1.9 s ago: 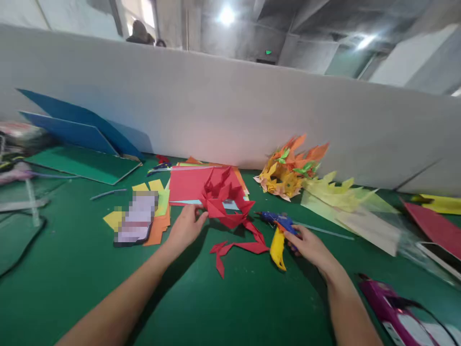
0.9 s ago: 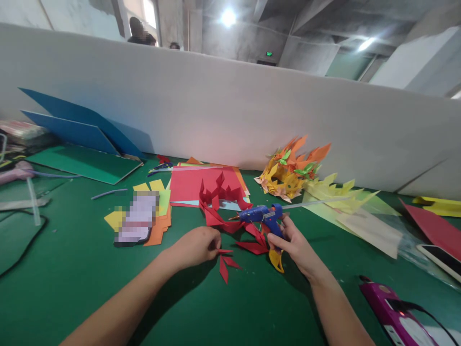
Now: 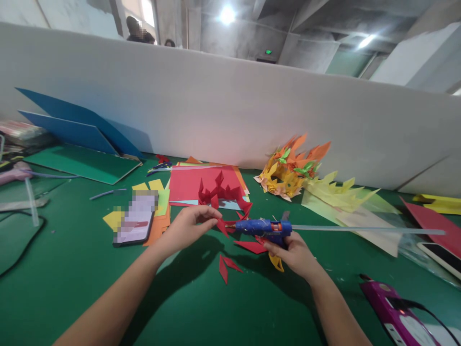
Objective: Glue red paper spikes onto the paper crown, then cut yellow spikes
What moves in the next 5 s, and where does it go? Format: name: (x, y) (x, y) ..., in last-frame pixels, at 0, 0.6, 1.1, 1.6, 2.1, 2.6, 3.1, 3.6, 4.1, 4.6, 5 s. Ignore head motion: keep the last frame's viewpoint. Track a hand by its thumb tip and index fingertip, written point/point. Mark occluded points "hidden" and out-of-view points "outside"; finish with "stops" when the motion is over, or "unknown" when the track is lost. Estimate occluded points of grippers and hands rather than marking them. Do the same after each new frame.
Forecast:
blue hot glue gun: (267, 230) (263, 232) (263, 233) (264, 235) (276, 226) (279, 215) (280, 222) (279, 224) (290, 228) stops
small red paper spike: (222, 227) (221, 229) (219, 229) (219, 227) (218, 226) (221, 230) (224, 232) (224, 231) (224, 232) (234, 229) (235, 228)
left hand: (216, 221)/(219, 220) (216, 223)/(220, 222) (215, 222)/(219, 221) (214, 220)/(220, 220) (217, 219)/(220, 217) (220, 222)/(224, 219) (223, 224)/(219, 217) (224, 223)/(217, 218) (226, 223)/(215, 217) (218, 223)/(210, 229) (227, 232)/(221, 241)
right hand: (260, 243)/(260, 239) (258, 244)/(255, 241) (258, 246)/(254, 243) (259, 248)/(257, 243) (267, 239)/(271, 241) (279, 218)/(280, 228) (282, 224)/(289, 228) (289, 222)/(295, 229) (225, 220)/(221, 222) (237, 218)/(235, 224) (237, 216)/(237, 222)

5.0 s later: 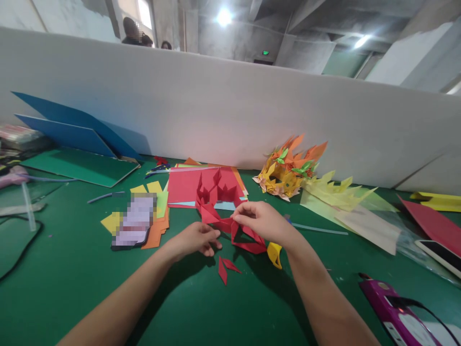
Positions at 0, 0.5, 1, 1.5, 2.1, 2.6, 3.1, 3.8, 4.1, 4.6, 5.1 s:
small red paper spike: (234, 229) (238, 212) (235, 212) (232, 214) (231, 213) (231, 214) (231, 214) (228, 213) hidden hidden hidden
left hand: (226, 233)/(220, 242) (221, 216)/(216, 221) (226, 222)/(222, 219) (228, 223)/(222, 220) (226, 223)/(220, 220) (226, 223)/(219, 220) (224, 222)/(218, 221) (226, 222)/(222, 220) (226, 222)/(223, 218) stops
right hand: (236, 217)/(235, 223) (242, 199)/(242, 202) (240, 202)/(240, 206) (236, 204)/(236, 208) (235, 204)/(236, 207) (235, 204)/(235, 208) (235, 204)/(235, 207) (228, 219)/(225, 206) (230, 217)/(226, 203) (229, 217)/(225, 200) (230, 218)/(221, 205)

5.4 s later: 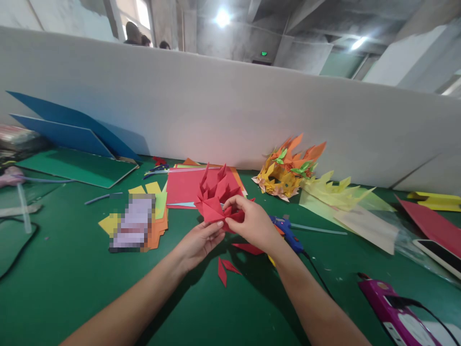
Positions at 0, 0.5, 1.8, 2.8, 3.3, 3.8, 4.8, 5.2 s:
red paper crown: (220, 199) (221, 200) (220, 209) stops
blue hot glue gun: (285, 231) (285, 231) (298, 208) (290, 213) (278, 222) (271, 226) stops
long red paper spike: (247, 248) (247, 248) (259, 248) (230, 220) (218, 213) stops
left hand: (223, 224)/(221, 220) (219, 222)/(216, 220) (250, 257)/(260, 264) (231, 225)/(221, 227) (221, 217)/(221, 208) (219, 212)/(216, 208) (219, 207)/(216, 207) (217, 203)/(212, 202)
right hand: (230, 220)/(224, 212) (229, 218)/(224, 201) (291, 221)/(294, 221) (284, 225)/(285, 235) (269, 236)/(278, 251) (264, 240)/(268, 247) (263, 238)/(275, 254) (265, 238)/(276, 255)

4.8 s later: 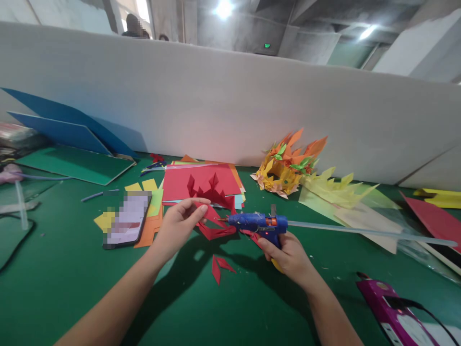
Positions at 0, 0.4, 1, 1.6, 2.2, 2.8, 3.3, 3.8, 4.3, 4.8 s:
blue hot glue gun: (261, 226) (264, 225) (265, 225) (277, 213) (272, 222) (273, 228) stops
long red paper spike: (210, 214) (208, 211) (207, 209) (206, 215) (208, 212) (212, 212) (217, 211) (214, 220) (214, 225) (214, 226)
left hand: (211, 206)/(210, 205) (208, 202)/(205, 200) (204, 198)/(202, 198) (203, 199)/(206, 199) (202, 204)/(191, 196) (206, 212)/(211, 217) (208, 242)/(200, 248) (213, 233)/(202, 251) (215, 233)/(202, 251) (216, 232)/(205, 249)
right hand: (256, 238)/(268, 253) (258, 237)/(270, 254) (260, 238)/(272, 252) (274, 218)/(280, 232) (276, 220)/(286, 228) (215, 213)/(207, 207) (221, 205)/(217, 204) (216, 215)/(212, 218) (217, 222)/(213, 226) (217, 224)/(215, 231)

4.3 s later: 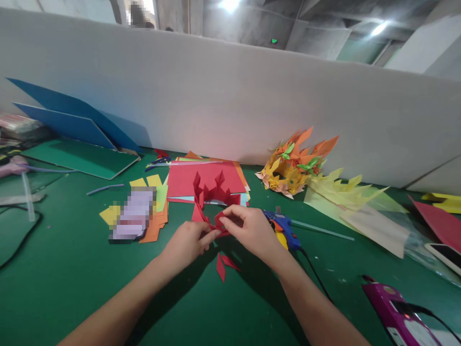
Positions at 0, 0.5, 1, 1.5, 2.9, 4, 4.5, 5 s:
red paper crown: (218, 205) (218, 205) (218, 205) (217, 205) (220, 205) (228, 196) stops
left hand: (220, 231)/(206, 248) (222, 230)/(210, 246) (221, 230)/(211, 244) (222, 229)/(210, 243) (209, 242)/(209, 243) (207, 226)/(213, 225) (203, 220)/(205, 217) (228, 279)/(233, 264)
right hand: (223, 219)/(219, 224) (223, 222)/(221, 228) (223, 222)/(221, 228) (223, 221)/(221, 226) (235, 227)/(225, 211) (243, 211)/(237, 205) (257, 210)/(254, 202) (279, 230)/(284, 239)

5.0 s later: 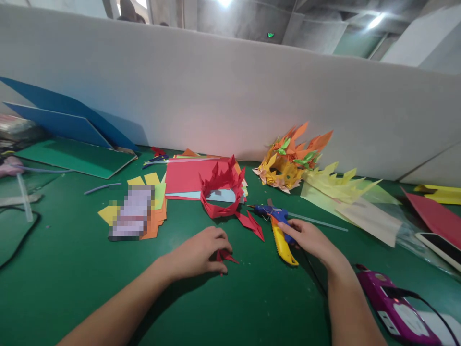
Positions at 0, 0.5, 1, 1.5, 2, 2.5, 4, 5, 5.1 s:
blue hot glue gun: (278, 217) (279, 202) (271, 208) (256, 217) (252, 219) (253, 219) (277, 214) (275, 217) (275, 217)
small red paper spike: (219, 257) (215, 244) (212, 230) (210, 216) (211, 218) (209, 215) (206, 208) (214, 215) (215, 214)
left hand: (226, 272)/(231, 258) (218, 243)/(218, 236) (210, 245)/(215, 251) (211, 209)/(204, 214) (211, 210)/(204, 217) (209, 208)/(202, 214) (206, 202)/(199, 205) (198, 198)/(197, 207) (201, 201)/(196, 207)
right hand: (275, 223)/(280, 233) (274, 218)/(276, 211) (266, 221)/(265, 227) (253, 234)/(256, 237) (251, 231)/(253, 239) (252, 230)/(261, 248) (280, 216)/(284, 225) (215, 206)/(217, 210) (216, 205)/(219, 209)

